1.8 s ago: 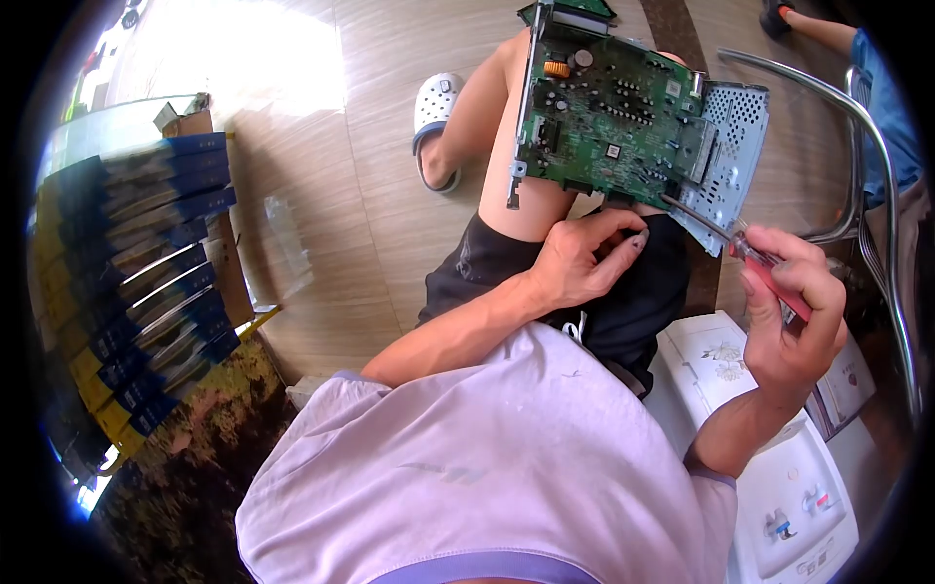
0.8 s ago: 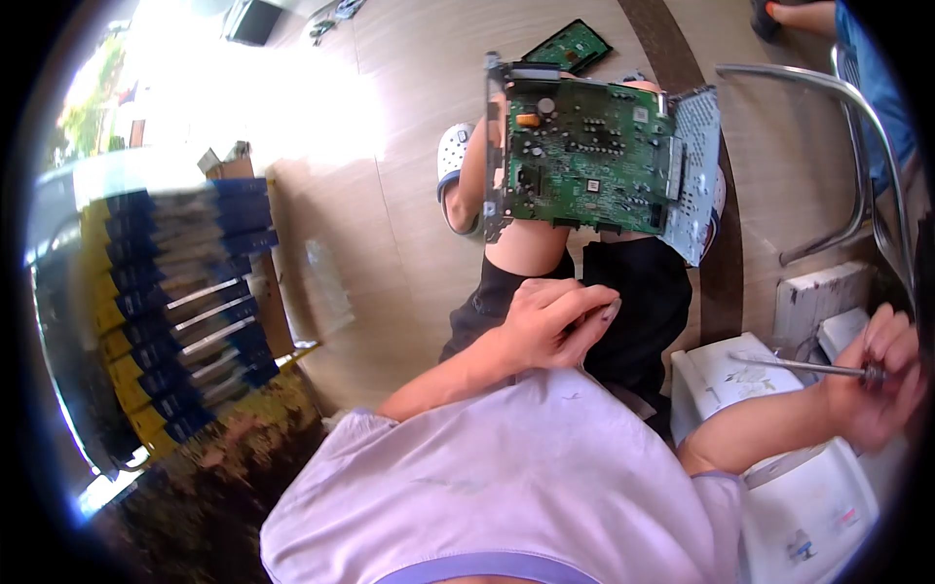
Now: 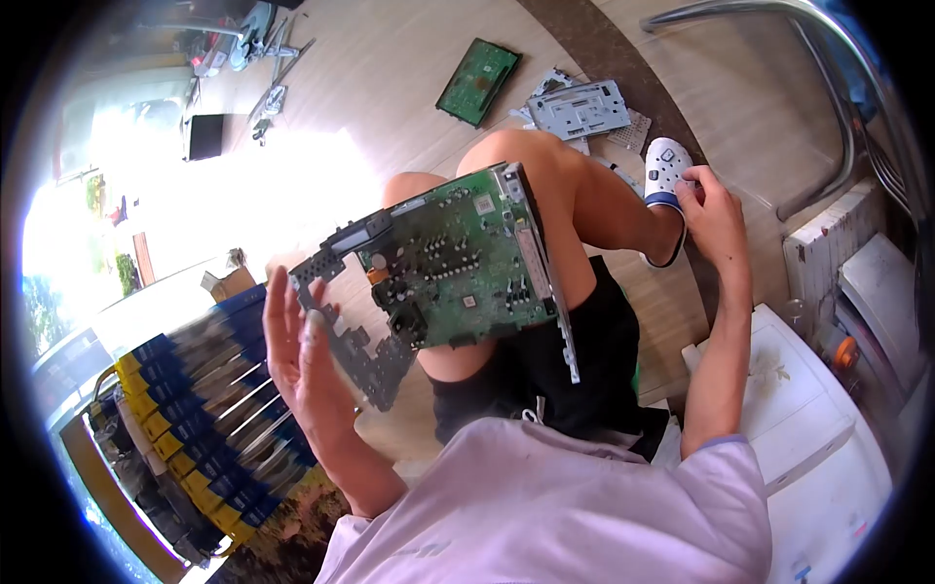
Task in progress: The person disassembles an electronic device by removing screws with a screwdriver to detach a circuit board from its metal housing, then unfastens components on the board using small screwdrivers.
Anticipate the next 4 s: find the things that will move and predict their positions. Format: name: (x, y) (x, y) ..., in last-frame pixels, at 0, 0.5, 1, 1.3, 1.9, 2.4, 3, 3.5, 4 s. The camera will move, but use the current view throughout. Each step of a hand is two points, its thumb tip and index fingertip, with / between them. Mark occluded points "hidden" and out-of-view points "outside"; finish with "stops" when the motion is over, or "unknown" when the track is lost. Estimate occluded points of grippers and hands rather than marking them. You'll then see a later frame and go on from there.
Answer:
green circuit board in metal chassis: (450, 267) (450, 263) (447, 275) (447, 287) (420, 306) (365, 176) (412, 170) (452, 174) (479, 169)
red-handled screwdriver: hidden hidden hidden (588, 367) (592, 395) (673, 157) hidden hidden hidden
left hand: (309, 318)/(283, 277) (330, 290)/(334, 261) (331, 304)/(347, 266) (322, 321)/(338, 271) (252, 394)/(261, 282) (244, 262)/(267, 212) (335, 198)/(350, 177) (201, 343)/(190, 320) (337, 195)/(344, 190)
right hand: (681, 183)/(687, 174) (669, 187)/(674, 180) (655, 275)/(648, 272) (517, 398)/(561, 285) (535, 388)/(536, 331) (352, 232)/(389, 38) (438, 120)/(442, 95) (482, 142)/(489, 130) (509, 151)/(511, 137)

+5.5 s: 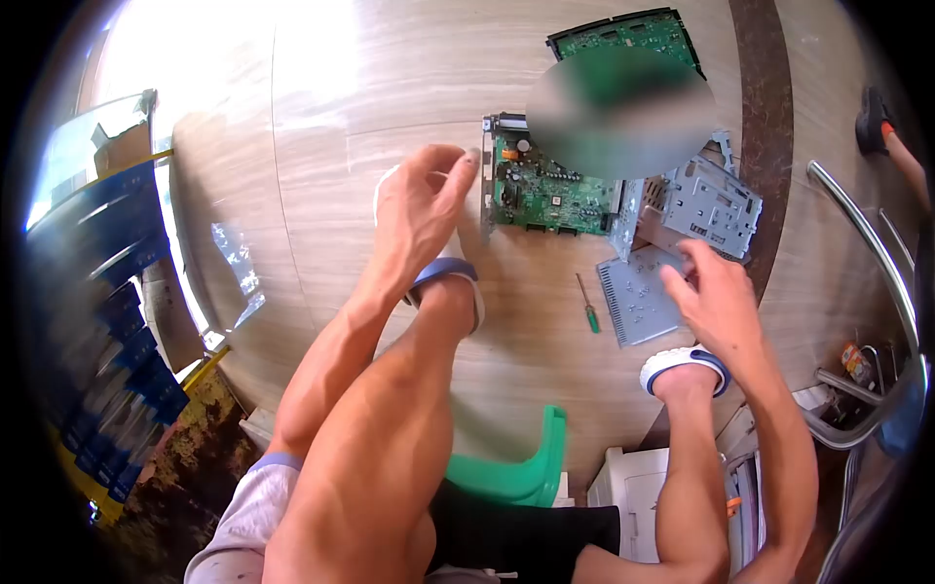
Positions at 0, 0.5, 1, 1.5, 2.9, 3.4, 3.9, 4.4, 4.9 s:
red-handled screwdriver: hidden hidden (690, 286) hidden (676, 304) (624, 367) (621, 371) (623, 366) (614, 365)
small screw: hidden hidden hidden hidden hidden (613, 308) (618, 302) (616, 290) (614, 277)
left hand: (472, 158)/(462, 162) (553, 297)/(557, 288) (550, 329)/(555, 322) (561, 313)/(564, 307) (585, 311)/(602, 279) (603, 328)/(612, 301) (603, 312)/(610, 296) (609, 306)/(614, 291) (603, 276)/(602, 266)
right hand: (672, 270)/(685, 248) (690, 329)/(695, 318) (674, 305)/(678, 303) (655, 277)/(658, 268) (642, 292)/(638, 294) (635, 305)/(624, 305) (633, 297)/(619, 302) (639, 297)/(619, 297) (632, 274)/(608, 277)

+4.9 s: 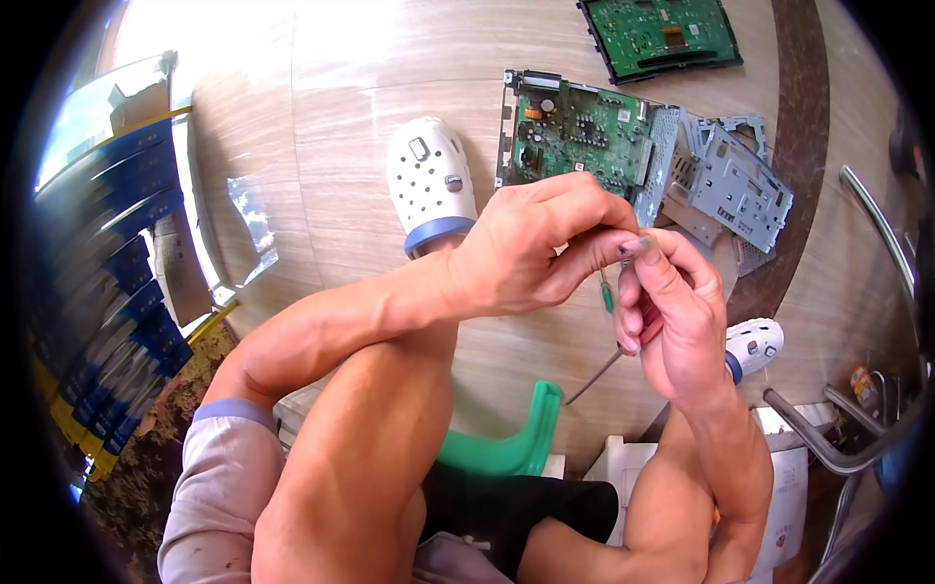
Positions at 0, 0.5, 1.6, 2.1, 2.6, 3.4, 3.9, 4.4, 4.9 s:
red-handled screwdriver: (625, 345) (728, 277) (726, 283) (706, 280) (699, 283) (670, 290) (688, 284) (687, 282) (705, 267)
small screw: (634, 245) hidden (638, 166) (635, 165) (627, 161) (615, 155) (612, 144) (628, 145) (652, 146)
left hand: (622, 242)/(622, 231) (614, 172)/(617, 197) (626, 156)/(638, 175) (622, 155)/(638, 176) unknown
right hand: (654, 244)/(627, 245) (793, 236)/(761, 188) (811, 459)/(783, 379) (782, 484)/(760, 387) (767, 494)/(753, 384) (618, 292)/(655, 239) (649, 268)/(665, 232) (650, 258)/(668, 227) (667, 237)/(684, 212)

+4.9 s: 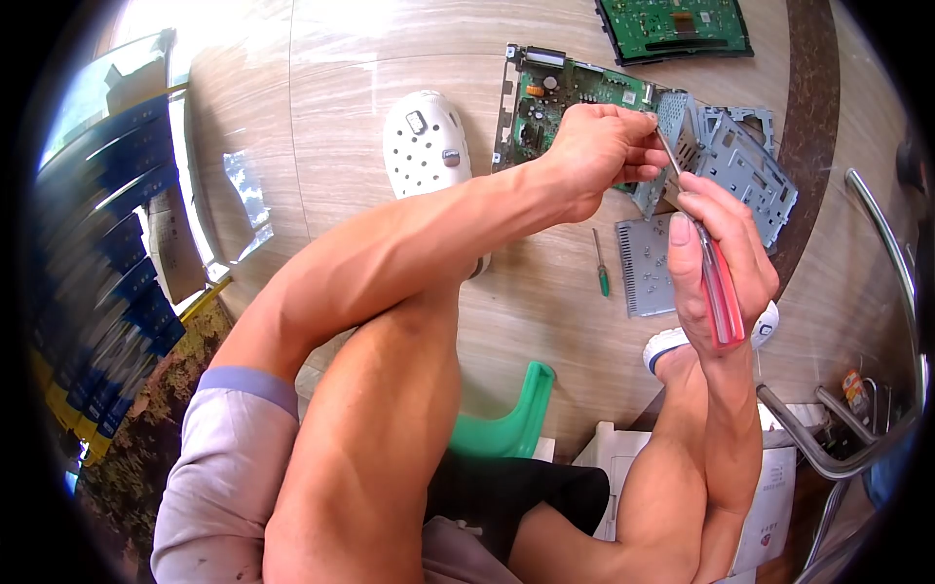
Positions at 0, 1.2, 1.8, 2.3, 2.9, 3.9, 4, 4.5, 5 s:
red-handled screwdriver: (709, 254) (711, 251) (681, 191) (656, 157) hidden hidden (645, 153) (683, 187) (735, 242)
small screw: (657, 128) (653, 125) (616, 113) (596, 85) hidden hidden hidden hidden hidden
left hand: (652, 116)/(654, 131) (629, 108)/(641, 125) (591, 148)/(584, 145) (584, 148)/(581, 146) (587, 151)/(584, 152) (587, 152)/(587, 153) (588, 152)/(587, 153) (600, 119)/(586, 124) (609, 101)/(599, 97)
right hand: (671, 221)/(689, 196) (680, 221)/(694, 196) (651, 171)/(663, 152) (627, 143)/(636, 120) unknown

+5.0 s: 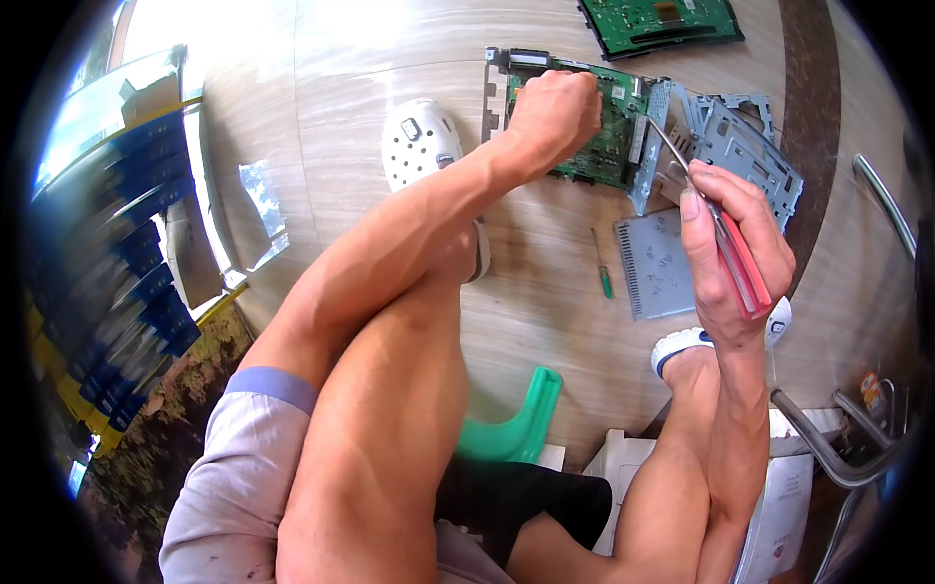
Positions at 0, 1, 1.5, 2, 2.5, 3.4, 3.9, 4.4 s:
red-handled screwdriver: (720, 226) (715, 236) (708, 237) (704, 236) (691, 226) (692, 207) (691, 202) hidden
left hand: (596, 97)/(587, 94) (597, 89)/(593, 95) (620, 95)/(632, 108) (621, 98)/(633, 111) (613, 100)/(624, 114) (638, 100)/(642, 111) (641, 99)/(639, 107) (643, 94)/(643, 110)
right hand: (692, 198)/(705, 178) (687, 208)/(697, 186) (681, 215)/(691, 189) (678, 212)/(688, 185) (657, 202)/(669, 172) (664, 185)/(673, 159) (664, 181)/(670, 152) unknown

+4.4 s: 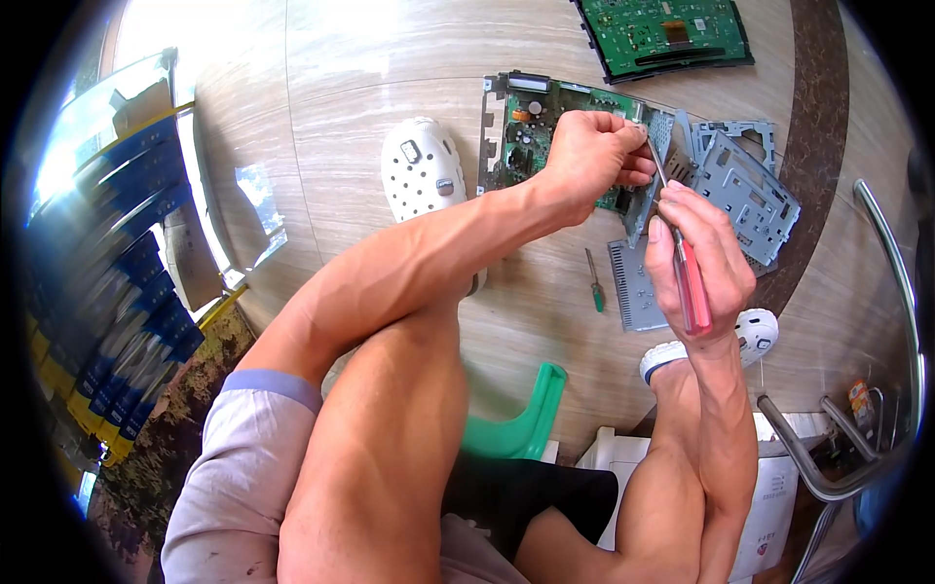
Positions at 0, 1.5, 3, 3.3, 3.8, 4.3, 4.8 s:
red-handled screwdriver: hidden (685, 237) (676, 208) (676, 195) (673, 185) (667, 189) (659, 181)
left hand: (645, 128)/(644, 143) (638, 146)/(640, 136) (623, 147)/(623, 131) (620, 153)/(620, 140) (618, 156)/(618, 138) stops

